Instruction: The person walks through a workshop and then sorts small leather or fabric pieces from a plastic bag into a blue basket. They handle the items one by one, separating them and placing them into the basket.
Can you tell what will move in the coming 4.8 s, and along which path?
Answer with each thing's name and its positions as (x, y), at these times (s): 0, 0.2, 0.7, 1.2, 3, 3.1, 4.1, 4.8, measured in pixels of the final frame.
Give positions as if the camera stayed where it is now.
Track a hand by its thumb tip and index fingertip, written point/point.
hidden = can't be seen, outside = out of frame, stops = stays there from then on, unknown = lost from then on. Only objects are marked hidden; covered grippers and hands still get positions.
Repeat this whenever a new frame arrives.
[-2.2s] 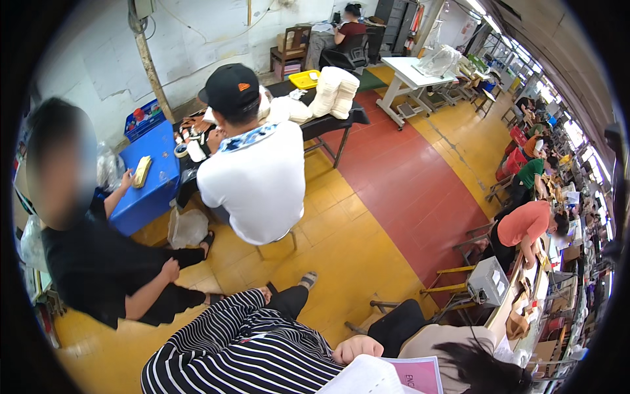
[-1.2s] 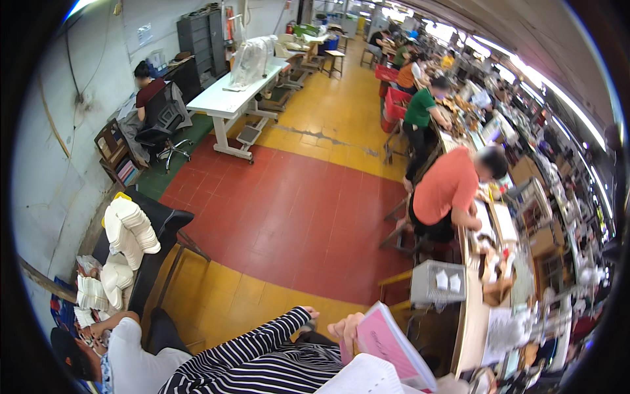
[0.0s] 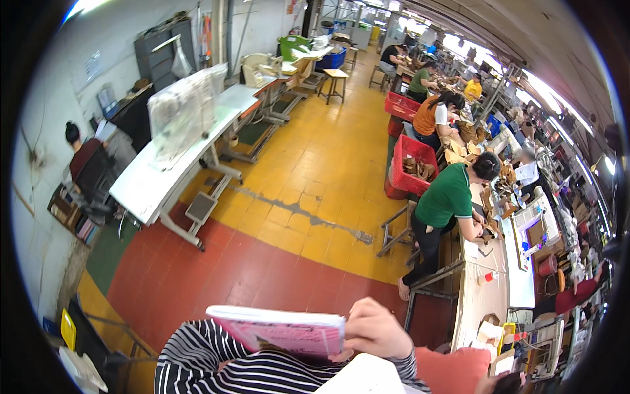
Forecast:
pink notebook: (279, 332) (291, 282) (348, 141) (365, 95) (379, 51) (379, 50) (377, 33) (365, 31)
left hand: (335, 341)/(341, 354) (355, 273)/(355, 292) (392, 154)/(385, 166) (397, 104)/(388, 108) (387, 52)/(388, 55) (386, 50)/(387, 53) (379, 33)/(380, 35) (368, 28)/(370, 30)
right hand: (342, 345)/(339, 332) (473, 184)/(434, 171) (459, 67)/(432, 69) (435, 45)/(421, 46) (384, 56)/(384, 56) (384, 54)/(384, 55) (378, 43)/(377, 43) (367, 33)/(367, 33)

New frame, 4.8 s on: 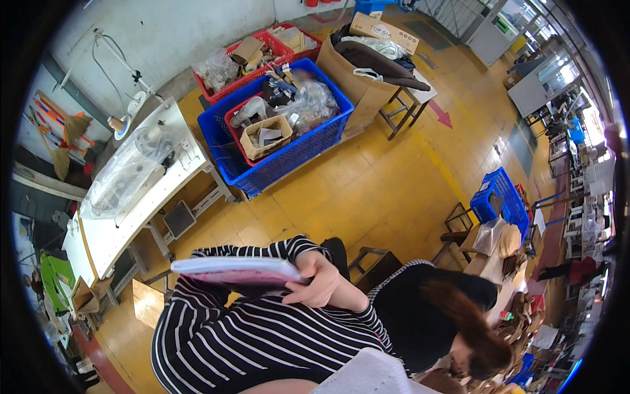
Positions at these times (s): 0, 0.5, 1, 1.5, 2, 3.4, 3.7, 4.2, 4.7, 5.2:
pink notebook: (238, 274) (305, 158) (294, 100) (306, 70) (317, 63) (318, 70) (316, 70) (318, 73) (319, 71) hidden
large clear plastic bag of leather pieces: (310, 103) (310, 103) (310, 103) (299, 121) (300, 97) stops
tied bundle of long tan leather straps: hidden hidden hidden (308, 100) (307, 100) (310, 96) (315, 97) (320, 90) (311, 98) (311, 93)
left hand: (191, 359)/(213, 370) (362, 140)/(357, 171) (348, 80)/(335, 101) (340, 60)/(336, 78) (348, 54)/(344, 71) (350, 58)/(345, 74) stops
right hand: (290, 280)/(276, 276) (339, 141)/(322, 143) (312, 105)/(305, 100) (315, 136)/(311, 135) (309, 91)/(309, 85) (308, 92)/(313, 85) (315, 87)/(315, 85) (324, 79)/(316, 81) (319, 94)/(315, 92) (313, 90)/(312, 88)

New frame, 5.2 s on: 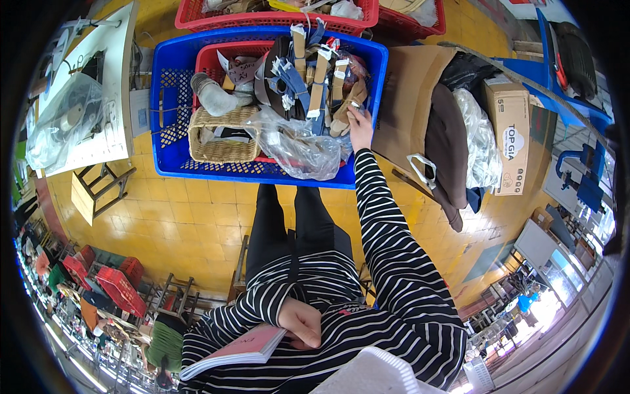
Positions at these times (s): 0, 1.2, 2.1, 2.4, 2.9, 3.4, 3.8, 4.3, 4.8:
right hand: (351, 114)/(354, 107) (346, 116)/(352, 106) (285, 180)/(284, 177) (296, 163)/(297, 153) (300, 148)/(305, 135) (304, 159)/(309, 142) (317, 160)/(318, 146) (326, 156)/(321, 143) (321, 172)/(326, 159)

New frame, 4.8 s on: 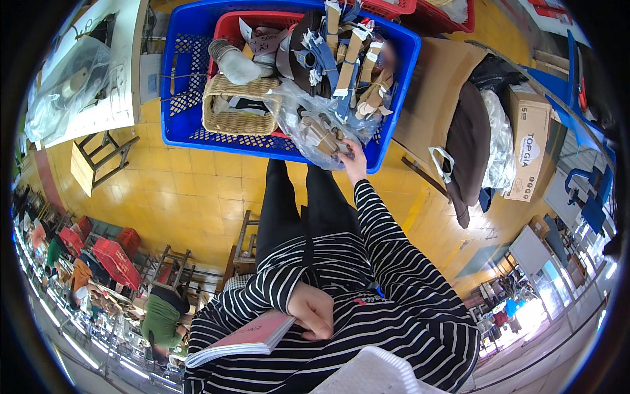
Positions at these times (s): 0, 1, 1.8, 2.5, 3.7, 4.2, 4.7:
pink notebook: (243, 338) (247, 336) (236, 332) (216, 323) (119, 109) (125, 109) (125, 109)
large clear plastic bag of leather pieces: (315, 126) (315, 125) (316, 125) (315, 129) (328, 128) (328, 128) (316, 122)
small bundle of short tan leather tabs: (327, 138) (318, 135) (317, 136) (323, 135) (339, 135) (352, 149) (358, 150)
right hand: (340, 153)/(345, 140) (323, 155)/(329, 146) (330, 149)/(331, 143) (336, 149)/(339, 142) (342, 148)/(344, 144) (362, 155)/(345, 148) (371, 157)/(352, 155)

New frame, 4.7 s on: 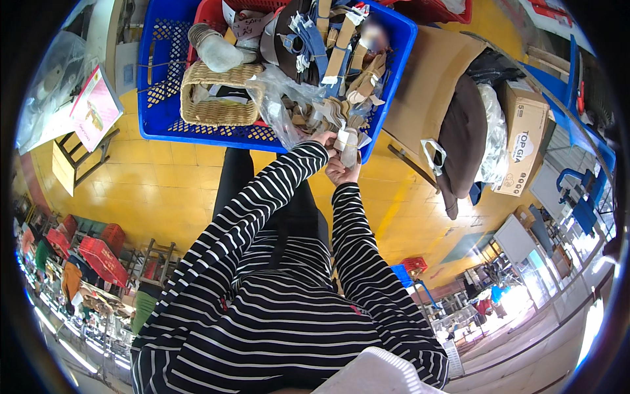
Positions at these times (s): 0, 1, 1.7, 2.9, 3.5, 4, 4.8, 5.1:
large clear plastic bag of leather pieces: (300, 110) (302, 119) (308, 135) (311, 128) (311, 129) (311, 128) (306, 130) (312, 128)
small crumpled whitish plastic pouch: hidden hidden hidden (325, 135) (333, 144) (340, 147) (320, 137) (312, 117)
left hand: (333, 154)/(333, 136) (272, 132)/(270, 122) (227, 103)/(259, 125) (262, 93)/(273, 110) (269, 112)/(268, 96) (267, 118)/(265, 100) (261, 117)/(258, 102) (260, 119)/(267, 96)
right hand: (359, 148)/(339, 146) (345, 134)/(350, 119) (407, 171)/(404, 164) (330, 141)/(333, 122) (342, 149)/(339, 130) (362, 140)/(358, 149) (340, 134)/(337, 132) (335, 130)/(336, 124)

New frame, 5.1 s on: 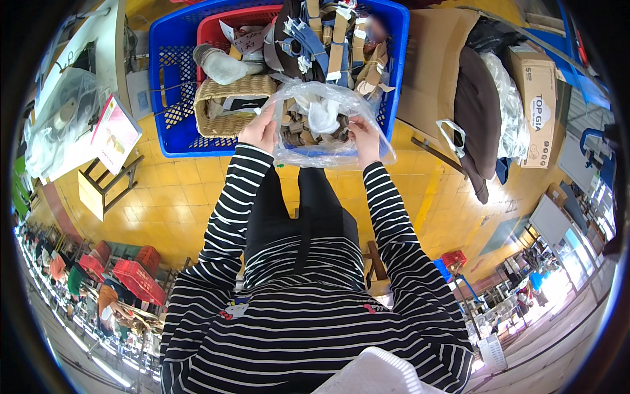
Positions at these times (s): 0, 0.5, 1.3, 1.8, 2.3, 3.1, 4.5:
large clear plastic bag of leather pieces: (325, 126) (330, 123) (332, 122) (330, 135) (305, 123) (316, 117) (327, 128)
small crumpled whitish plastic pouch: (323, 115) (312, 101) hidden hidden hidden hidden hidden
left hand: (270, 122)/(272, 100) (271, 121)/(279, 93) (272, 133)/(279, 90) (267, 158)/(273, 92) (260, 142)/(266, 65) (261, 142)/(274, 77) (275, 150)/(289, 88)
right hand: (348, 124)/(348, 119) (336, 104)/(346, 100) (357, 125)/(361, 115) (340, 164)/(344, 165) (303, 109)/(296, 96) (300, 110)/(300, 104) (357, 149)/(350, 124)

